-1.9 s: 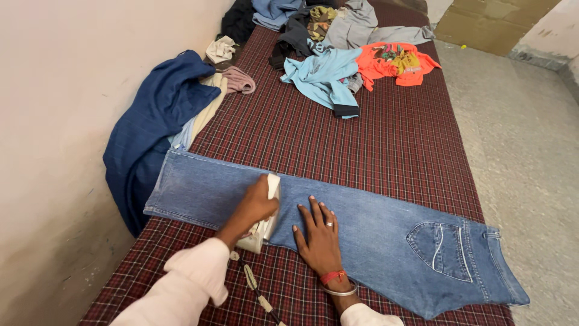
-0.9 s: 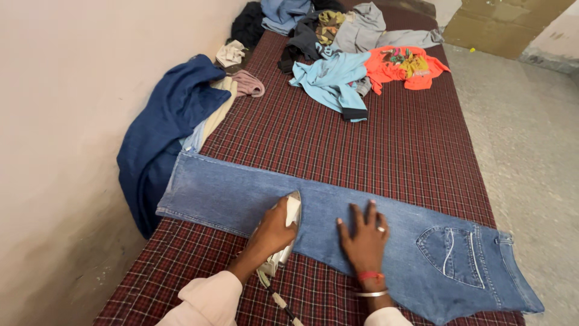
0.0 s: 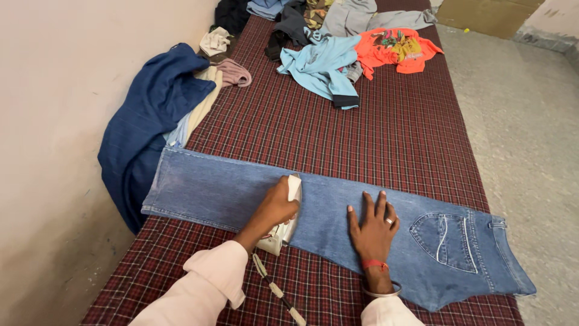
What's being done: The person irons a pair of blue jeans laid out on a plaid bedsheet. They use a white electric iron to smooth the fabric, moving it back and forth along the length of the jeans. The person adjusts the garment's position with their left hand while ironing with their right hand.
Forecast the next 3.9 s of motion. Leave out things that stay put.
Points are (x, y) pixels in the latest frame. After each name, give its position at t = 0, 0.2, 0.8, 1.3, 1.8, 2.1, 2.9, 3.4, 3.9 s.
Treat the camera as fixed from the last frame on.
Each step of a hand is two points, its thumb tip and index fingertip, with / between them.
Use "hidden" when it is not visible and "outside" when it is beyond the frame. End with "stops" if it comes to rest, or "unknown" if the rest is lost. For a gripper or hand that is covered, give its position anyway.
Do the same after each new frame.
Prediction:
white electric iron: (284, 216) (286, 219) (292, 217) (299, 227) (309, 228) (316, 220) (331, 219) (337, 233) (348, 222)
left hand: (295, 202)/(294, 186) (298, 206)/(295, 187) (305, 204)/(303, 188) (312, 219)/(308, 192) (324, 220)/(319, 189) (329, 207)/(325, 184) (345, 205)/(343, 182) (350, 227)/(345, 201) (362, 212)/(358, 187)
right hand: (350, 209)/(367, 193) (351, 209)/(368, 192) (350, 209)/(368, 192) (349, 208)/(367, 192) (351, 208)/(369, 193) (351, 211)/(369, 195) (394, 232)/(403, 212) (406, 225)/(414, 209) (411, 225)/(421, 210)

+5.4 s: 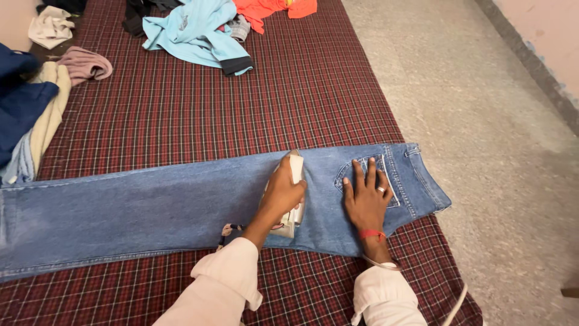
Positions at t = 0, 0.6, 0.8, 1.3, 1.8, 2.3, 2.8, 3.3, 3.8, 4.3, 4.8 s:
white electric iron: (287, 197) (299, 203) (303, 197) (312, 212) (321, 220) (326, 208) (324, 191) (330, 234) (345, 250) (336, 287) (339, 294)
left hand: (303, 182)/(295, 153) (319, 191)/(307, 162) (323, 184)/(312, 153) (333, 201)/(321, 175) (345, 214)/(339, 180) (351, 196)/(339, 181) (344, 177)/(328, 152) (355, 226)/(351, 199) (367, 245)/(369, 229) (366, 281)/(361, 264) (367, 293)/(335, 263)
right hand: (345, 181)/(356, 162) (343, 182)/(355, 162) (343, 181)/(355, 162) (344, 182)/(355, 163) (343, 182)/(354, 162) (349, 182)/(354, 164) (349, 183)/(352, 163) (372, 180)/(358, 169) (377, 179)/(358, 174) (374, 179)/(365, 167) (368, 185)/(364, 171)

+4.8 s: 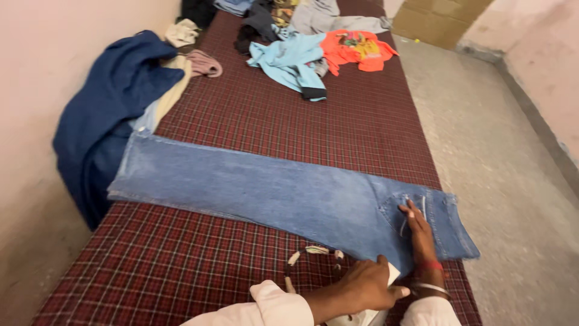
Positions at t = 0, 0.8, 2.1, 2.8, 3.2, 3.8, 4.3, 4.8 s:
white electric iron: (366, 303) (361, 283) stops
blue jeans: (299, 197) (306, 201) (303, 194) (299, 154) (284, 175) (286, 176) (283, 191) (276, 195)
left hand: (407, 294)/(376, 267) (166, 186)/(150, 171) (112, 176)/(128, 151) (109, 75)/(91, 71) (141, 140)/(119, 128) (121, 129)/(107, 140) (121, 156)/(106, 146) (142, 143)/(145, 136)
right hand: (411, 212)/(407, 201) (461, 251)/(475, 255) (494, 229)/(506, 224) (542, 155)/(532, 157) (435, 206)/(454, 221) (457, 214)/(468, 227) (450, 222)/(465, 216) (375, 169)/(373, 158)

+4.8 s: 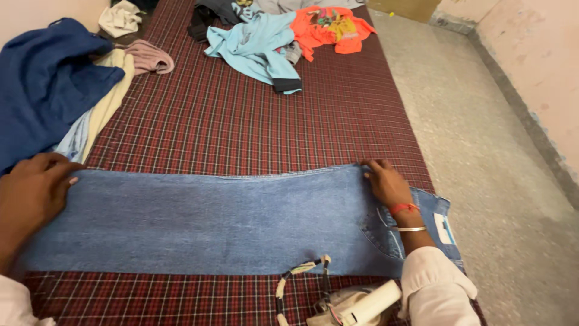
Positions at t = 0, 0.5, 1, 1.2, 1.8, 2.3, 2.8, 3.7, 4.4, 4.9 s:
blue jeans: (253, 225) (247, 221) (254, 221) (254, 218) (266, 228) (266, 228) (280, 226) (280, 225) (266, 220) (266, 220)
left hand: (74, 177)/(78, 167) (65, 176)/(61, 167) (68, 168)/(68, 166) (104, 174)/(95, 158) (98, 212)/(78, 183) (168, 227)/(164, 191) (67, 201)/(45, 212) (60, 213)/(43, 216) (125, 207)/(114, 178) (215, 246)/(218, 215)
right hand: (365, 175)/(362, 163) (373, 165)/(369, 164) (365, 167)/(365, 161) (341, 180)/(354, 155) (401, 231)/(407, 206) (392, 249)/(395, 223) (452, 238)/(453, 255) (464, 239)/(484, 240) (459, 268)/(434, 287) (401, 293)/(376, 293)

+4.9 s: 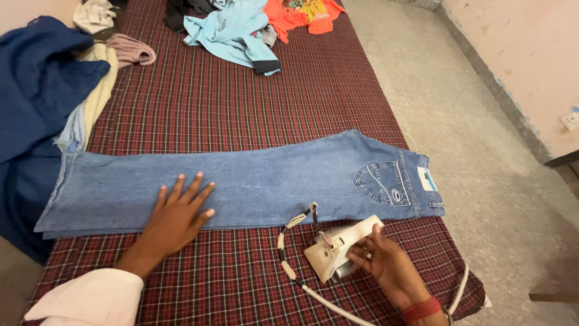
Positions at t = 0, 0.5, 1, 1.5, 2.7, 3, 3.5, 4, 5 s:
white electric iron: (342, 250) (359, 238) (355, 189) (345, 169) (358, 168) (352, 161) (352, 173) (348, 173) (353, 193)
left hand: (212, 211)/(211, 184) (322, 267)/(325, 230) (306, 245)/(305, 227) (211, 188)/(208, 164) (212, 190)/(209, 164) (212, 188)/(208, 163) (214, 186)/(210, 163) (212, 189)/(209, 163) (207, 189)/(202, 163)
right hand: (378, 227)/(358, 233) (377, 224)/(366, 223) (353, 160)/(357, 174) (343, 138)/(353, 153) (359, 133)/(365, 159) (354, 127)/(365, 145) (350, 140)/(357, 164) (346, 140)/(355, 161) (347, 170)/(364, 188)

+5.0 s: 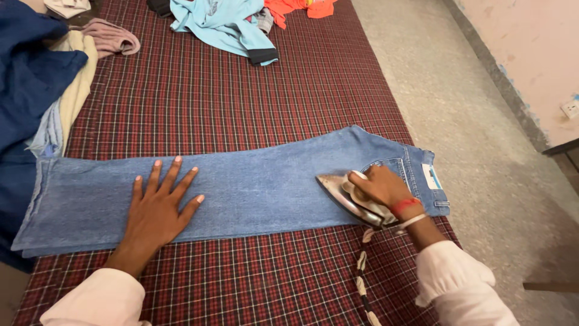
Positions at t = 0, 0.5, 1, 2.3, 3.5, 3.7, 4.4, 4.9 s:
white electric iron: (356, 198) (338, 196) (345, 213) (332, 166) (316, 190) (316, 188) (309, 194) (302, 178)
left hand: (199, 199)/(193, 169) (199, 197)/(192, 168) (196, 198)/(182, 167) (217, 196)/(210, 167) stops
right hand: (352, 175)/(369, 193) (331, 175)/(351, 186) (339, 196)/(360, 203) (329, 140)/(343, 136) (311, 167)/(322, 170) (310, 161)/(321, 165) (300, 169)/(302, 174) (295, 152)/(295, 157)

